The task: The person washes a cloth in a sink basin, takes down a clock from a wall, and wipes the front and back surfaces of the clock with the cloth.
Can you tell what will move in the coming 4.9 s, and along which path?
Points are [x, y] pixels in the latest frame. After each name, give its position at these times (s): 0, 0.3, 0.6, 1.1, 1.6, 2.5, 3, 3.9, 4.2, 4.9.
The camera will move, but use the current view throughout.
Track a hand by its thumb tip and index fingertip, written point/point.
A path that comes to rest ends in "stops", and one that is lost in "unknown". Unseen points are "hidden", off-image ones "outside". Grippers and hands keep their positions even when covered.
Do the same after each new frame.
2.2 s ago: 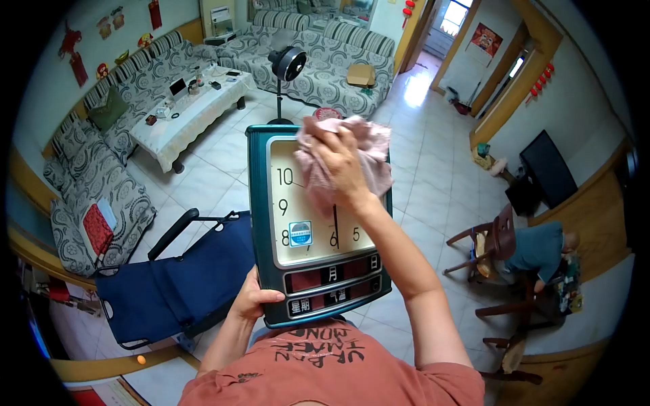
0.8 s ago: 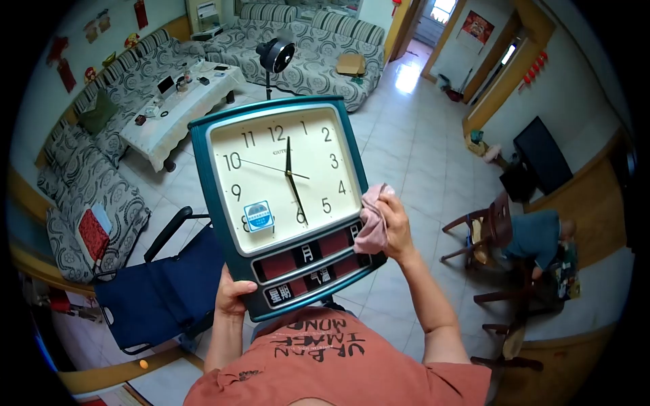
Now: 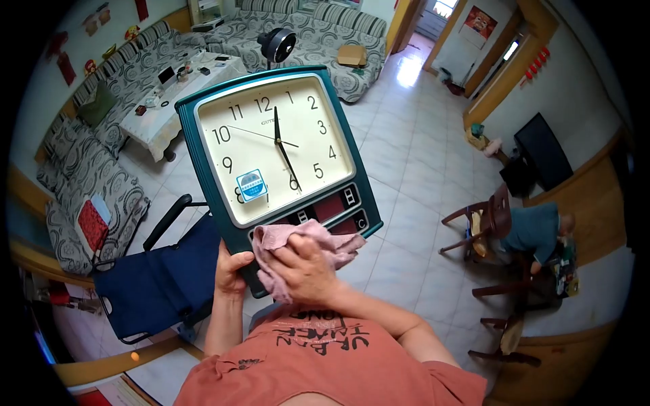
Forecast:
teal-framed wall clock: [277, 175] [271, 169] [262, 167] [264, 167] [264, 165] [266, 170] [253, 151] [254, 156] [255, 150] [259, 154]
pink cloth: [297, 252] [356, 205] [311, 209] [322, 204] [240, 220] [327, 113] [356, 192] [344, 195] [279, 244] [353, 148]
left hand: [254, 255]/[245, 216] [255, 261]/[245, 221] [249, 259]/[241, 219] [248, 257]/[240, 220] [243, 252]/[235, 213] [239, 257]/[236, 217] [225, 239]/[219, 202] [237, 237]/[231, 201] [235, 236]/[229, 199] [216, 232]/[225, 197]
right hand: [281, 271]/[272, 248] [341, 207]/[358, 177] [299, 214]/[295, 196] [322, 195]/[318, 179] [238, 228]/[226, 206] [327, 122]/[328, 98] [339, 191]/[348, 160] [338, 199]/[338, 182] [282, 261]/[275, 251] [346, 120]/[336, 116]

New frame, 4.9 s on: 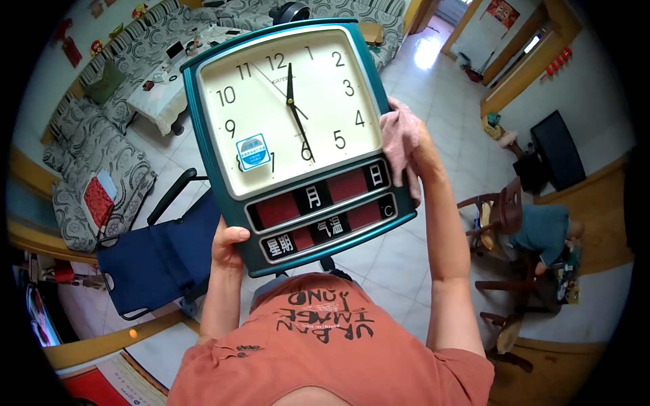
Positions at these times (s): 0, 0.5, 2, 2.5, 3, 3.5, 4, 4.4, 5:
teal-framed wall clock: [298, 144] [337, 173] [403, 187] [420, 200] [419, 207] [417, 203] [409, 199] [410, 201] [400, 196]
pink cloth: [400, 145] [418, 211] [419, 276] [411, 294] [436, 305] [441, 293] [455, 267] [483, 224] [490, 251]
left hand: [247, 232]/[254, 190] [272, 200]/[289, 176] [324, 184]/[344, 180] [346, 165]/[362, 165] [352, 154]/[367, 160] [339, 148]/[355, 151] [339, 150]/[354, 149] [338, 150]/[351, 150] [349, 155]/[365, 150]
right hand: [397, 115]/[383, 107] [405, 184]/[405, 173] [447, 264]/[450, 257] [447, 286]/[458, 292] [439, 291]/[462, 294] [437, 294]/[460, 290] [453, 269]/[476, 262] [489, 216]/[509, 203] [500, 244]/[501, 239]

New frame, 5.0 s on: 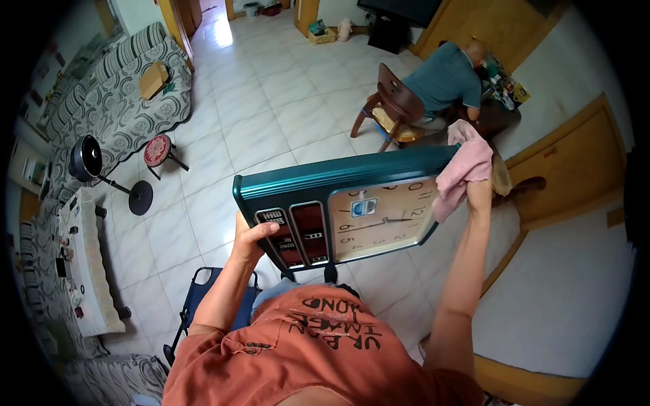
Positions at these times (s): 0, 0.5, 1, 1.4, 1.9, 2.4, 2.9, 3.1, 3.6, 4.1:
teal-framed wall clock: [350, 208] [337, 206] [331, 203] [349, 203] [371, 203] [337, 222] [348, 202] [342, 196] [341, 197] [355, 206]
pink cloth: [463, 166] [421, 165] [419, 167] [492, 160] [313, 195] [413, 199] [458, 193] [443, 220] [371, 267] [365, 297]
left hand: [272, 225]/[277, 198] [276, 231]/[278, 205] [275, 233]/[276, 207] [277, 235]/[276, 206] [287, 233]/[282, 208] [280, 246]/[278, 225] [254, 222]/[259, 196] [252, 217]/[258, 198] [255, 221]/[261, 202] [265, 208]/[280, 191]
right hand: [468, 154]/[462, 146] [420, 156]/[430, 141] [418, 156]/[424, 149] [493, 150]/[497, 144] [307, 199]/[323, 173] [418, 196]/[427, 175] [462, 184]/[446, 190] [442, 211]/[435, 216] [370, 257]/[377, 258] [367, 289]/[365, 293]

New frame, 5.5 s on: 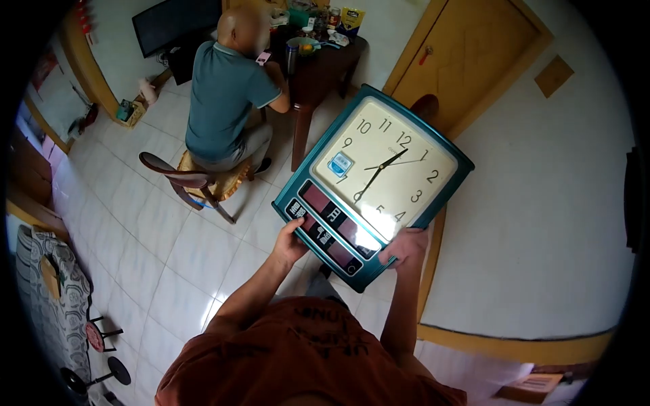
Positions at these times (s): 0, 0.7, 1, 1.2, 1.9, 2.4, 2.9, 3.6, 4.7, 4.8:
teal-framed wall clock: [370, 188] [375, 193] [375, 193] [380, 195] [233, 310] [209, 269] [194, 256] [201, 247] [223, 252] [223, 250]
pink cloth: [404, 247] [413, 238] [414, 235] [417, 243] [340, 376] [302, 327] [299, 325] [310, 314] [338, 303] [339, 299]
left hand: [302, 217]/[311, 211] [307, 223]/[323, 218] [309, 224]/[324, 219] [310, 222]/[330, 217] [353, 318]/[337, 280] [358, 312]/[336, 312] [362, 286]/[344, 301] [365, 266]/[334, 288] [337, 254]/[347, 253] [330, 226]/[349, 218]
right hand: [394, 230]/[404, 225] [411, 226]/[411, 221] [411, 223]/[413, 222] [418, 234]/[419, 229] [313, 375]/[329, 362] [281, 348]/[284, 336] [275, 331]/[283, 320] [290, 325]/[297, 311] [316, 325]/[314, 316] [316, 324]/[314, 315]

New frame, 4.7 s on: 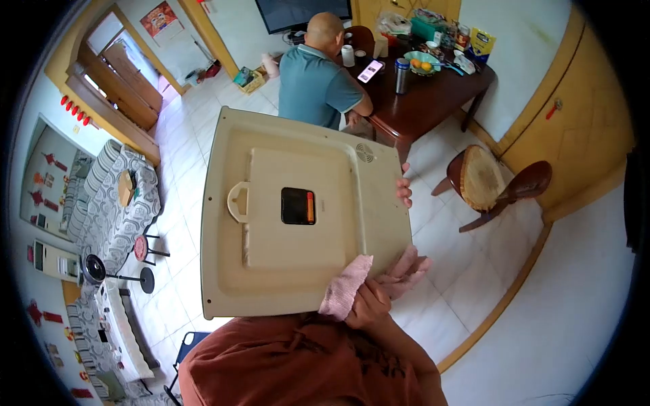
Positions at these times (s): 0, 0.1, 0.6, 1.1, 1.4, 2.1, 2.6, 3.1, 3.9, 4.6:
teal-framed wall clock: [300, 213] [301, 211] [296, 221] [336, 222] [373, 189] [411, 108] [320, 203] [233, 294] [145, 233] [111, 207]
pink cloth: [364, 282] [367, 280] [367, 290] [405, 292] [433, 264] [457, 163] [421, 208] [298, 253] [159, 191] [115, 174]
left hand: [390, 249]/[399, 252] [394, 225]/[413, 223] [366, 183]/[395, 174] [371, 203]/[398, 192] [396, 184]/[416, 179] [389, 135]/[404, 137] [328, 230]/[338, 218] [252, 302]/[254, 287] [167, 259]/[172, 245] [130, 212]/[131, 207]
right hand: [339, 291]/[341, 283] [340, 291]/[342, 283] [347, 295]/[354, 285] [380, 287]/[390, 275] [403, 264]/[421, 247] [437, 159]/[456, 135] [410, 213]/[405, 185] [290, 268]/[277, 254] [155, 200]/[147, 194] [116, 181]/[112, 177]

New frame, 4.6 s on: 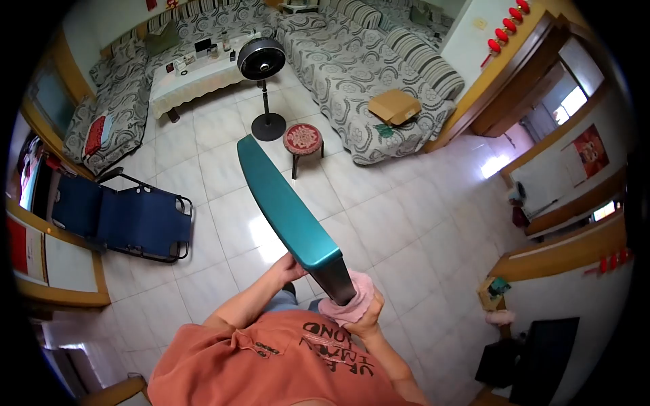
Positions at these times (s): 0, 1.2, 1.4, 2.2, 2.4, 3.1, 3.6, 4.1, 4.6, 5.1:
teal-framed wall clock: [297, 218] [290, 94] [287, 94] [308, 111] [307, 108] [320, 105] [326, 111] [329, 103] stops
pink cloth: [348, 300] [325, 76] [314, 73] [320, 96] [322, 97] [326, 104] [327, 108] [332, 109] [327, 111] [317, 114]
right hand: [326, 306]/[345, 284] [330, 84]/[317, 78] [321, 79]/[308, 75] [324, 102]/[316, 97] [325, 102]/[318, 97] [333, 108]/[325, 107] [333, 111]/[326, 110] [339, 112]/[325, 111] [332, 113]/[324, 116] [320, 115]/[319, 117]

